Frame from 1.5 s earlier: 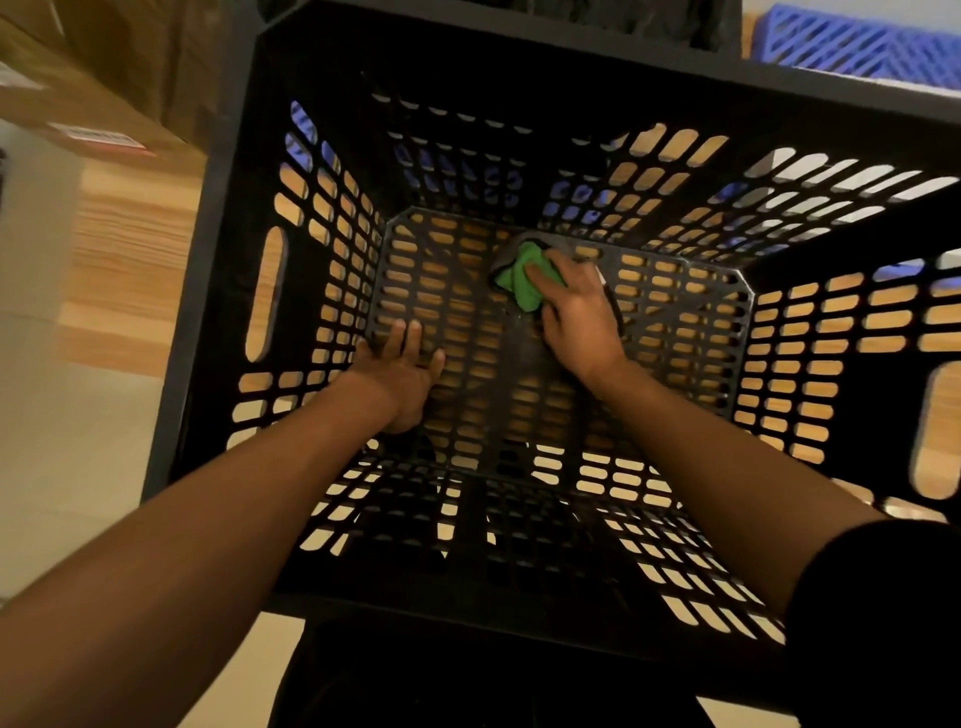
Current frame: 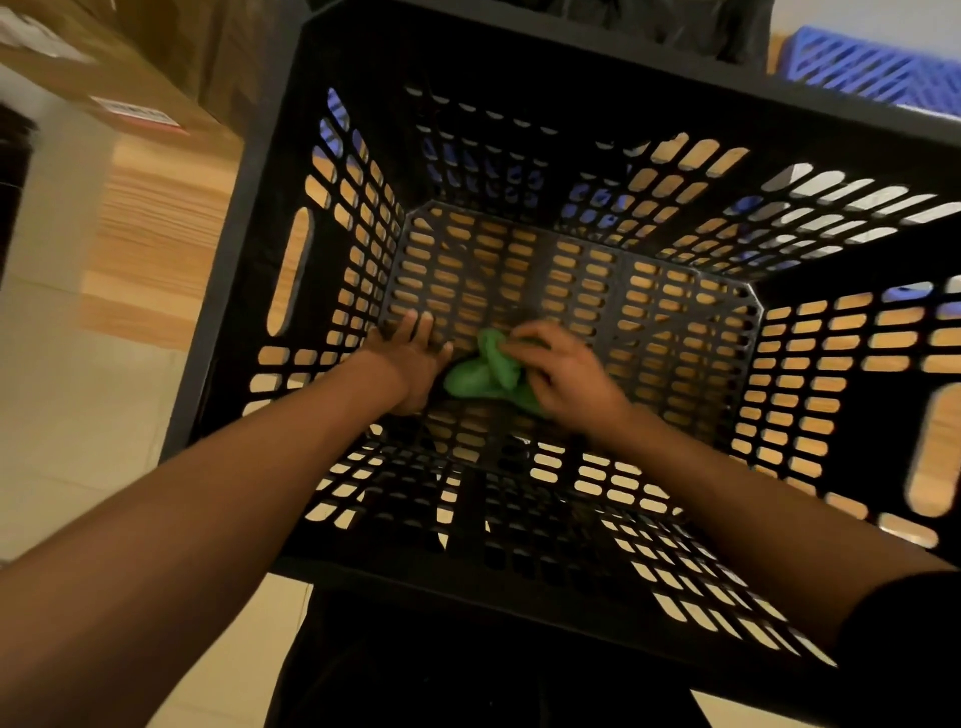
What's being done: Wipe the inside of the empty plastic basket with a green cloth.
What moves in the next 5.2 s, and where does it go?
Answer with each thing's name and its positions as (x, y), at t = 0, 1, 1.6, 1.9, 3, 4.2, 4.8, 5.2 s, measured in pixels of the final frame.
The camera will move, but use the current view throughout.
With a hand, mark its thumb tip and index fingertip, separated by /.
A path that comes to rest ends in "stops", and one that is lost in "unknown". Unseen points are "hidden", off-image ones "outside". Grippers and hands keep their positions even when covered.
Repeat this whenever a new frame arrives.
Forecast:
green and grey cloth: (493, 375) (471, 446) (595, 302) (585, 322) (613, 283) (696, 311) (721, 329) (722, 311)
left hand: (418, 390)/(449, 338) (417, 384)/(448, 336) (418, 386)/(449, 338) (419, 388)/(447, 339) (511, 356)/(543, 314) stops
right hand: (536, 374)/(506, 351) (518, 449)/(485, 448) (606, 333)/(580, 282) (594, 357)/(567, 321) (644, 332)/(619, 280) (671, 353)/(686, 283) (720, 350)/(726, 325) (726, 327)/(732, 306)

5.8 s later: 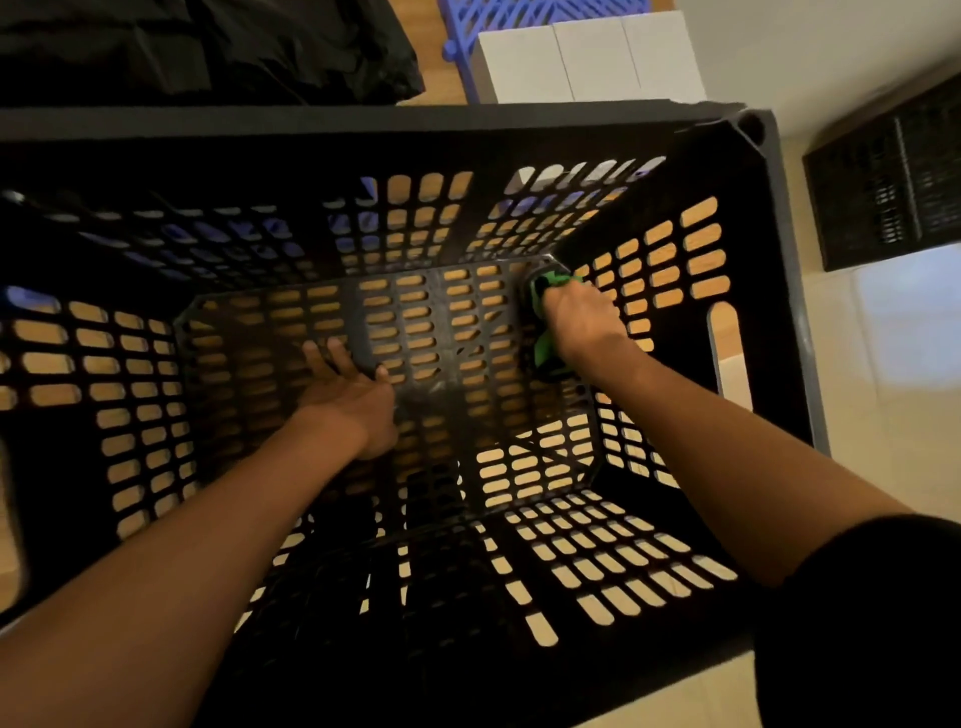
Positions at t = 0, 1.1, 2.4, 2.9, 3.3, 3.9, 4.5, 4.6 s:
green and grey cloth: (548, 311) (548, 344) (419, 505) (525, 429) (381, 313) (64, 254) (144, 271) (161, 284)
left hand: (382, 411)/(382, 357) (373, 420)/(383, 359) (363, 416)/(383, 359) (363, 420)/(383, 362) (318, 413)/(305, 397) (118, 548)/(107, 465) (126, 570)/(100, 531) (120, 569)/(108, 532)
right hand: (566, 321)/(555, 305) (559, 357)/(553, 344) (453, 511)/(416, 503) (540, 421)/(512, 408) (429, 344)/(383, 305) (192, 272)/(71, 242) (242, 306)/(193, 303) (257, 315)/(216, 319)

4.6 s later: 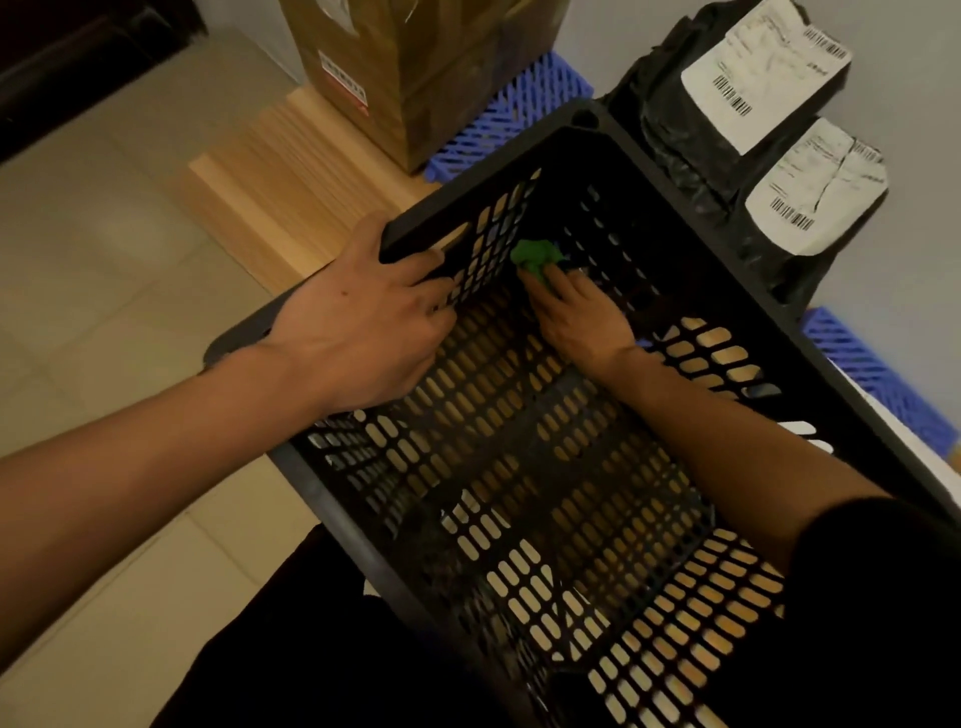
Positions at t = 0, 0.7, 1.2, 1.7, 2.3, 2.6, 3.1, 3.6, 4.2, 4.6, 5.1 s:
green and grey cloth: (536, 258) (555, 254) (561, 233) (532, 274) (600, 269) (570, 313) (607, 327) (670, 332) (599, 364) (645, 364) (650, 357)
left hand: (438, 328)/(424, 311) (443, 309)/(414, 317) (445, 311)/(415, 322) (446, 314)/(425, 321) (456, 304)/(427, 318) (451, 308)/(426, 318) (443, 319)/(417, 320) (510, 441)/(520, 419) (441, 435)/(492, 424) (448, 437)/(491, 423) (449, 439)/(491, 424)
right hand: (546, 318)/(527, 297) (579, 292)/(563, 277) (574, 282)/(553, 252) (550, 325)/(530, 305) (632, 309)/(609, 266) (592, 358)/(565, 325) (646, 369)/(620, 333) (711, 382)/(686, 340) (614, 410)/(594, 374) (686, 409)/(657, 380) (673, 403)/(652, 371)

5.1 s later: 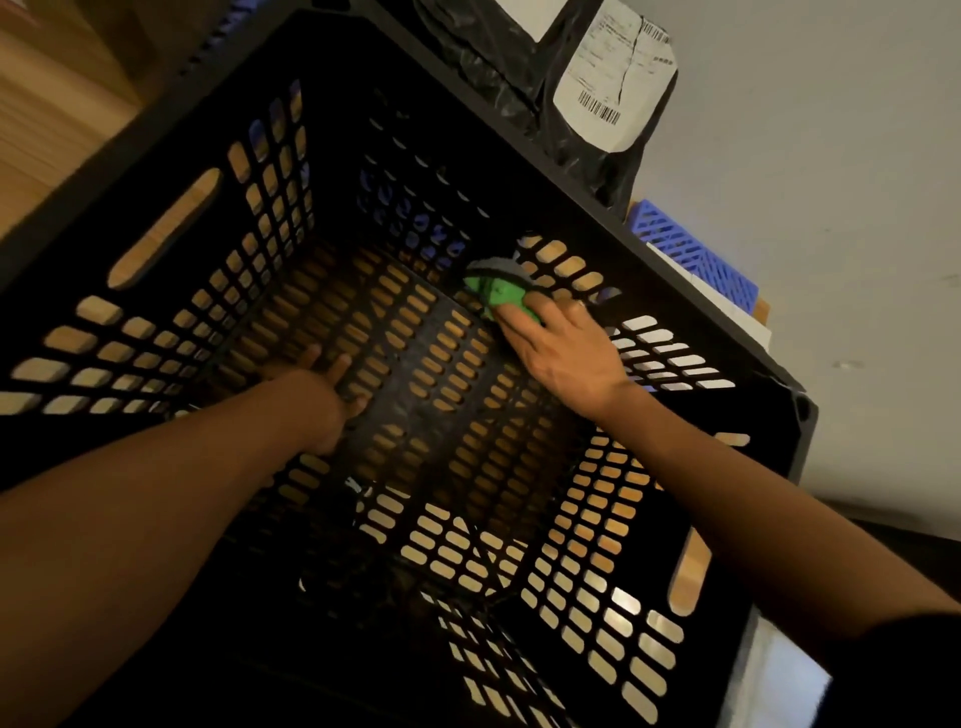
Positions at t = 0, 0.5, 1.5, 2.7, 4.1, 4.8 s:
green and grey cloth: (500, 288) (485, 323) (612, 401) (604, 394) (593, 397) (610, 406)
left hand: (310, 434)/(359, 400) (318, 423)/(362, 397) (593, 305)/(624, 311) (585, 255)/(684, 260) (589, 257)/(692, 253) (615, 287)/(691, 262)
right hand: (532, 330)/(505, 302) (503, 369)/(477, 324) (627, 431)/(622, 424) (556, 370)/(586, 395) (564, 377)/(562, 376) (614, 417)/(633, 397)

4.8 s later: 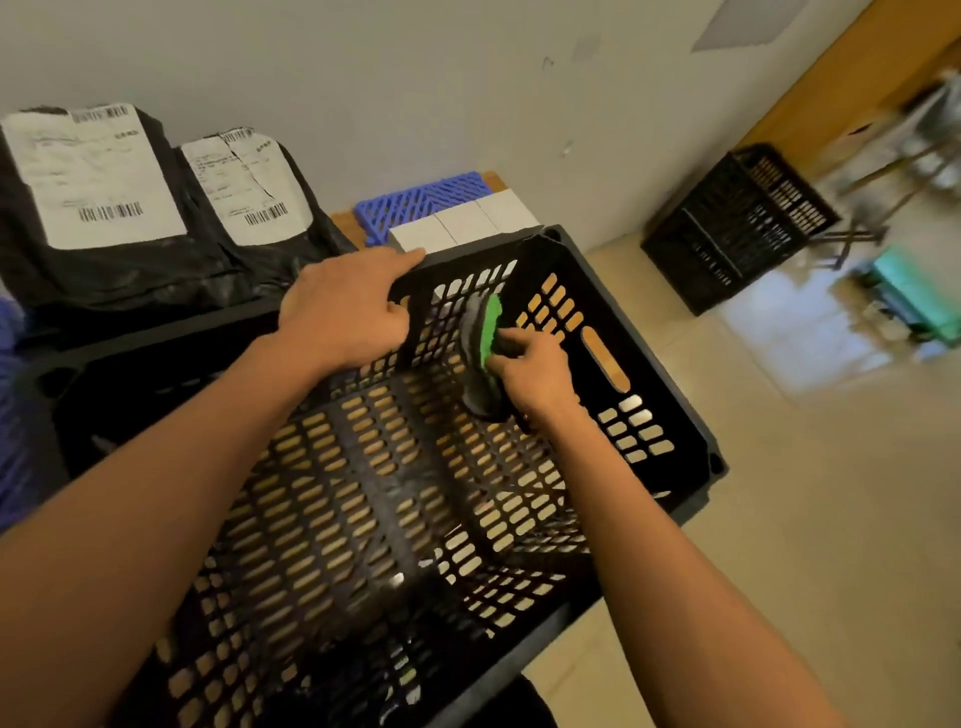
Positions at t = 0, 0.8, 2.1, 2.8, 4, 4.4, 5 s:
green and grey cloth: (482, 350) (550, 365) (554, 294) (555, 314) (568, 369) (518, 360) (566, 440)
left hand: (404, 305)/(421, 245) (521, 351)/(501, 329) (573, 310)/(550, 287) (556, 318)/(558, 307) (566, 377)/(570, 359) (521, 356)/(513, 350) (569, 439)/(577, 438)
right hand: (490, 353)/(486, 331) (566, 343)/(559, 324) (626, 331)/(608, 292) stops

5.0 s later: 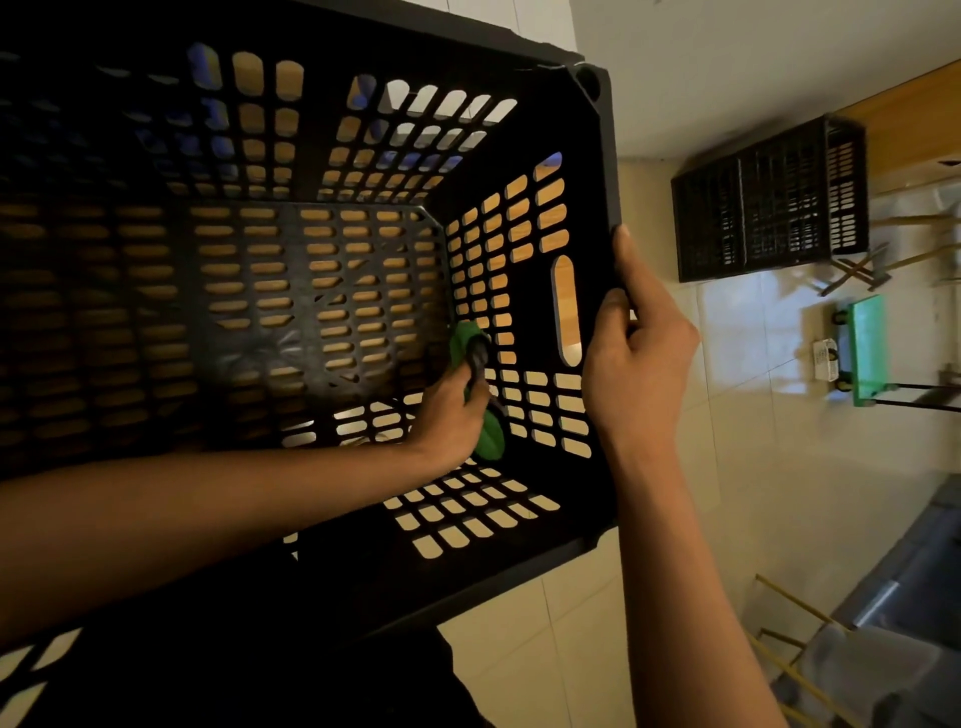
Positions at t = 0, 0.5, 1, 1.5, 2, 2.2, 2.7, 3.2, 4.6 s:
green and grey cloth: (478, 378) (490, 374) (549, 407) (557, 384) (524, 423) (511, 469) (534, 462) (500, 430) (512, 445)
left hand: (482, 379)/(492, 380) (496, 365)/(504, 358) (559, 401)/(553, 376) (575, 394)/(587, 385) (537, 402)/(565, 423) (545, 416)/(544, 472) (506, 490)/(482, 521) (466, 462)/(460, 484) (462, 462)/(466, 487)
right hand: (615, 298)/(624, 233) (620, 295)/(628, 226) (620, 296)/(630, 236) (637, 309)/(641, 251) (643, 402)/(651, 349) (642, 402)/(650, 348) (646, 398)/(654, 350) stops

